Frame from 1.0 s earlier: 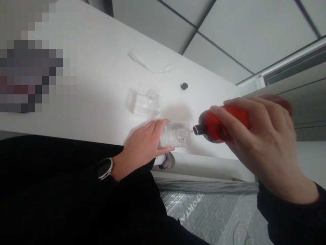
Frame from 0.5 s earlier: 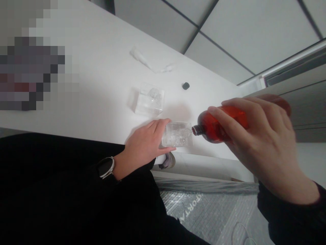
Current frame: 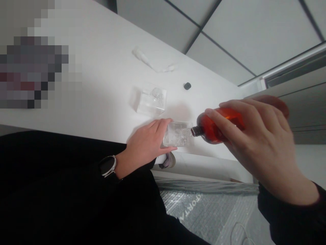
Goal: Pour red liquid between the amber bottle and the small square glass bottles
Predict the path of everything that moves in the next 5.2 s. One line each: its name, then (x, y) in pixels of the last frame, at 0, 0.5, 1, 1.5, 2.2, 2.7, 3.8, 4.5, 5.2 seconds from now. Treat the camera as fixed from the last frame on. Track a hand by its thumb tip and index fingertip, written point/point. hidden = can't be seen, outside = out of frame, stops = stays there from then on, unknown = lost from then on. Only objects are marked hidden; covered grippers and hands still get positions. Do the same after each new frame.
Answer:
amber bottle: (237, 120) (234, 121) (226, 125) (220, 122) (190, 91) (187, 87) (197, 77) (198, 73) (196, 69)
left hand: (172, 147)/(170, 123) (174, 147)/(171, 123) (175, 147)/(172, 123) (174, 144)/(173, 115) (160, 114)/(153, 82) (160, 115)/(154, 84) (162, 115)/(155, 84) (152, 118)/(155, 83) (152, 117)/(156, 84)
right hand: (227, 126)/(201, 112) (222, 127)/(201, 113) (218, 130)/(198, 114) (212, 129)/(221, 103) (190, 100)/(185, 72) (189, 94)/(174, 65) (191, 88)/(168, 71) (189, 85)/(165, 72) (185, 86)/(156, 76)

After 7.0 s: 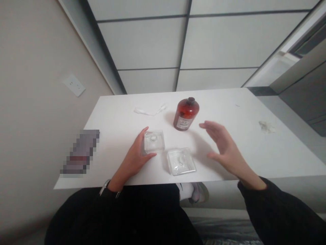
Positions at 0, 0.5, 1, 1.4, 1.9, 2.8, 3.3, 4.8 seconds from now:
square glass bottle: (181, 162) (175, 147) (163, 135) stops
square glass bottle: (154, 141) (147, 144) (142, 138) stops
crumpled white tissue: (267, 127) (267, 127) (267, 127) (267, 127) (266, 126) (184, 153) (154, 160) (224, 161)
left hand: (154, 152)/(147, 128) (148, 155)/(141, 129) (145, 149)/(136, 123) (146, 151)/(127, 125) unknown
right hand: (199, 153)/(203, 122) (177, 157)/(176, 138) (165, 143)/(164, 124) (214, 170)/(212, 164) (258, 130)/(255, 123) (183, 171)/(180, 154) (149, 184)/(152, 161) (209, 179)/(219, 159)

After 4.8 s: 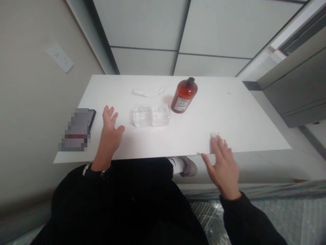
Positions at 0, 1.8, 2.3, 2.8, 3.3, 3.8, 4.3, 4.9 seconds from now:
white pump top: (140, 93) (140, 93) (140, 93) (138, 94) (124, 84) (120, 85) (136, 100) (139, 102)
crumpled white tissue: (215, 136) hidden (248, 118) stops
left hand: (122, 129)/(110, 105) (112, 120)/(95, 101) (122, 88)/(124, 80) (136, 97)/(138, 91) (125, 87)/(122, 82) (124, 91)/(128, 83) (137, 104)/(145, 100) (139, 125)/(141, 95)

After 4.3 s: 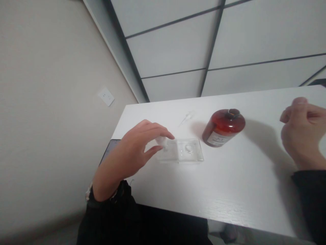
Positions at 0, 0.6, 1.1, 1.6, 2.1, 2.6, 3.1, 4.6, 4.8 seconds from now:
square glass bottle: (168, 152) (167, 151) (167, 143) stops
white pump top: (188, 117) (188, 117) (188, 117) (188, 117) (191, 90) (186, 129) (188, 144) (193, 135) (193, 135)
left hand: (162, 145)/(171, 141) (165, 164)/(167, 127) (162, 150)/(160, 120) (196, 110)/(195, 105) (195, 100)/(190, 86) (188, 135)/(184, 122) (182, 151)/(186, 142) (170, 153)/(147, 123) (172, 152)/(153, 126)

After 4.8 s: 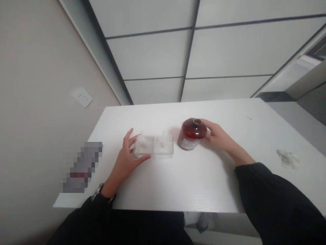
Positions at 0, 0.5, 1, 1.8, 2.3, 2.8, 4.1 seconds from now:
black bottle cap: hidden hidden (206, 123) (195, 123) (196, 124) (195, 127) (195, 128)
left hand: (150, 155)/(133, 130) (157, 157)/(138, 126) (157, 153)/(143, 125) (159, 152)/(143, 126) (159, 152)/(143, 125) (160, 152)/(143, 126) (129, 136)/(124, 125)
right hand: (196, 132)/(189, 123) (198, 130)/(195, 127) (204, 129)/(210, 122) (196, 128)/(196, 120) (197, 133)/(199, 118) (190, 145)/(188, 119) (256, 194)/(241, 166)

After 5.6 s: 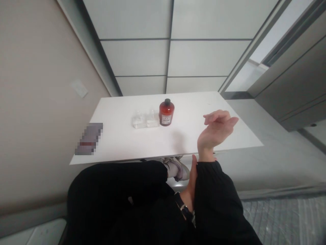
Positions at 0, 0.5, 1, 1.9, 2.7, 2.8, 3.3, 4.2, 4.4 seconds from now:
right hand: (237, 119)/(210, 124) (217, 79)/(198, 89) (198, 112)/(193, 114) (208, 123)/(206, 120) (210, 124)/(205, 123) (211, 123)/(205, 123) (211, 124)/(204, 124) stops

